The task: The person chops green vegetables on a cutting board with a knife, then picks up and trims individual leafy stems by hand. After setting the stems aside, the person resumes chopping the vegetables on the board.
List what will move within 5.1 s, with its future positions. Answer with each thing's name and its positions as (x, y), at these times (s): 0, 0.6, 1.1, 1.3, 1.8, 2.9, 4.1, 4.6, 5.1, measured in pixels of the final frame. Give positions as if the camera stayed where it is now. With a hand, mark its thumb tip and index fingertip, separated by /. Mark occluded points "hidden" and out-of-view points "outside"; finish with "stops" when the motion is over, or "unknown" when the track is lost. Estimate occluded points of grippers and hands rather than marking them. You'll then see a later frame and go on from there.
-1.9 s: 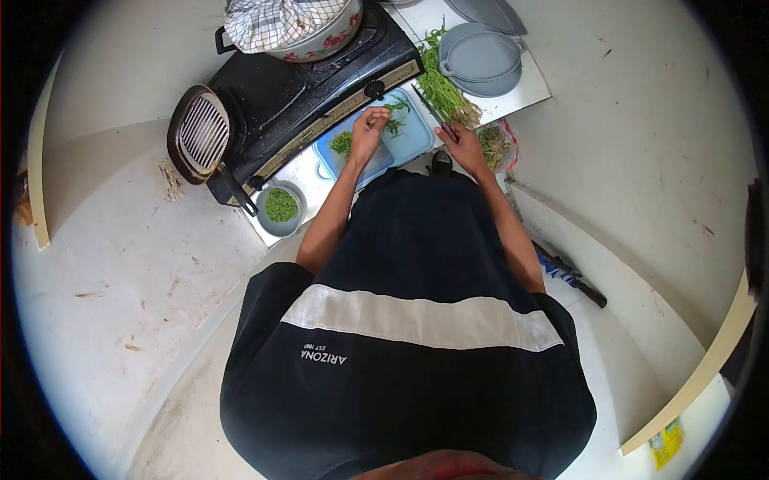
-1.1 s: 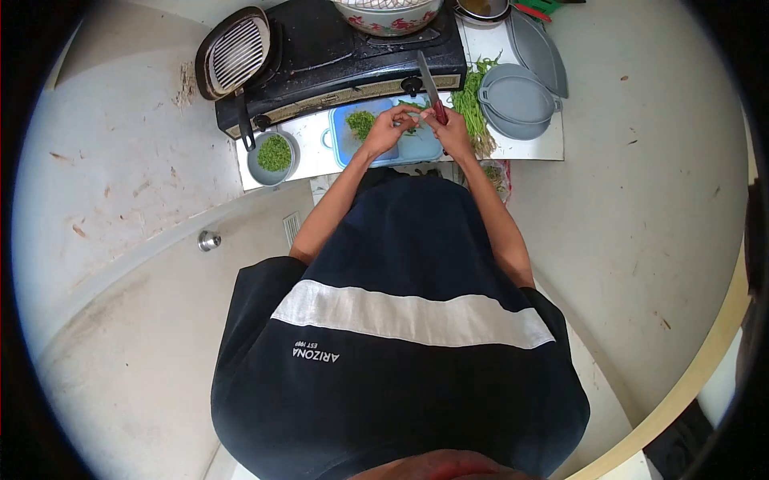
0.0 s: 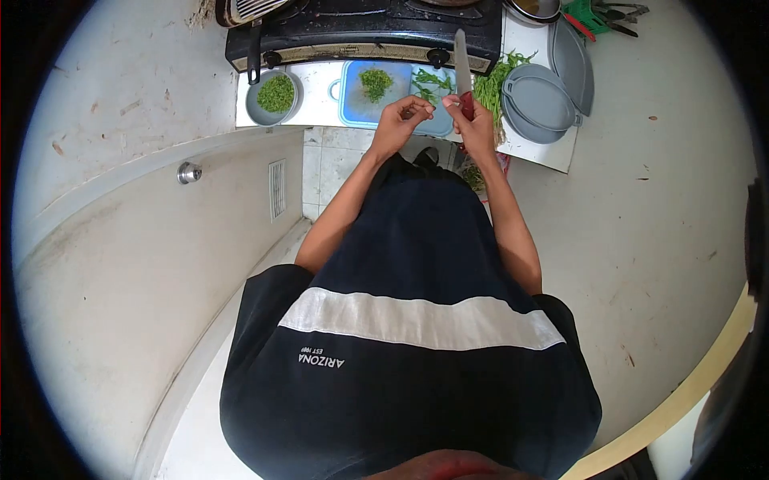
red-handled kitchen knife: (464, 77) (440, 65) (423, 60) (419, 61) (418, 61) (382, 99) (387, 88) (382, 111) (383, 111)
thin green vegetable stems: (434, 108) (416, 93) (395, 89) (391, 87) (388, 86) (331, 105) stops
left hand: (430, 111)/(433, 110) (407, 97)/(410, 96) (384, 94)/(389, 93) (380, 93)/(384, 91) (379, 91)/(383, 90) (330, 105)/(334, 104) stops
right hand: (447, 103)/(446, 103) (420, 93)/(421, 94) (403, 87)/(403, 87) (400, 86)/(399, 87) (393, 84)/(396, 86) (389, 113)/(400, 115) (395, 91)/(406, 91) (394, 121)/(403, 115) (395, 119)/(402, 112)

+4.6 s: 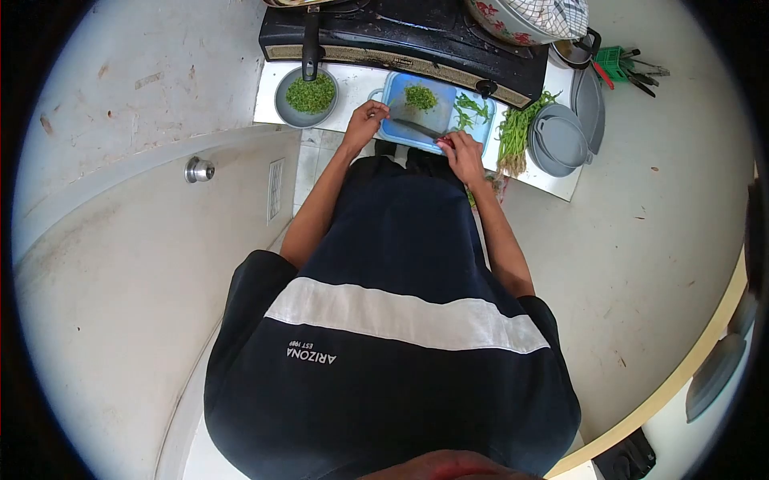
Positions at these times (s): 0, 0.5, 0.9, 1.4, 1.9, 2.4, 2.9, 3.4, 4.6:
red-handled kitchen knife: (428, 132) (426, 131) (431, 113) (413, 135) (432, 115) (443, 130) (433, 110) (444, 123) (436, 120)
thin green vegetable stems: (387, 113) (383, 113) (383, 113) (378, 118) (384, 118) (387, 115) (388, 113) (397, 111) (409, 107)
left hand: (387, 112)/(389, 110) (382, 113)/(384, 112) (383, 114)/(385, 112) (378, 117)/(380, 115) (384, 118)/(387, 117) (386, 115)/(389, 114) (389, 113)/(391, 112) (396, 112)/(399, 111) (405, 111)/(404, 109)
right hand: (440, 144)/(447, 139) (439, 141)/(444, 135) (443, 122)/(450, 122) (422, 145)/(431, 139) (443, 125)/(450, 124) (456, 137)/(462, 128) (447, 117)/(456, 113) (458, 130)/(465, 122) (448, 133)/(446, 145)

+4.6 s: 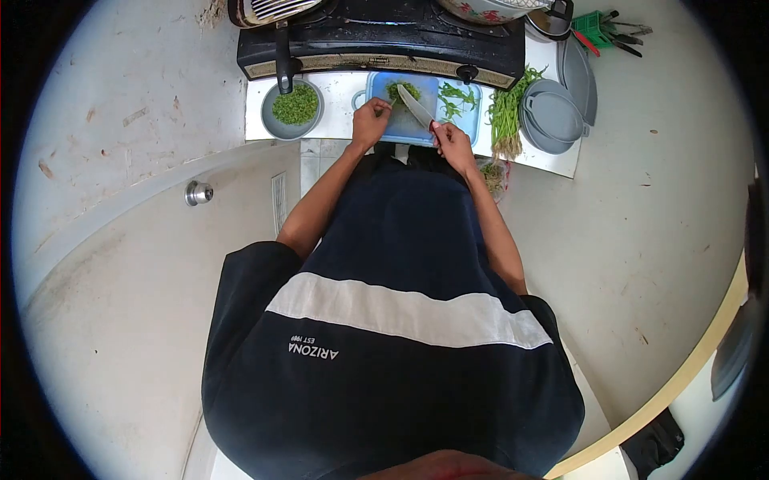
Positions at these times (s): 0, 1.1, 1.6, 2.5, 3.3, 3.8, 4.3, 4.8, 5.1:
red-handled kitchen knife: (421, 113) (426, 115) (415, 125) (406, 124) (413, 126) (408, 125) stops
left hand: (389, 109)/(387, 107) (390, 118)/(390, 115) (390, 120)/(392, 114) (389, 125)/(396, 118) stops
right hand: (434, 124)/(434, 136) (438, 128)/(435, 140) (426, 140)/(435, 143) (416, 140)/(426, 141) (424, 142)/(433, 142) (418, 141)/(427, 142) stops

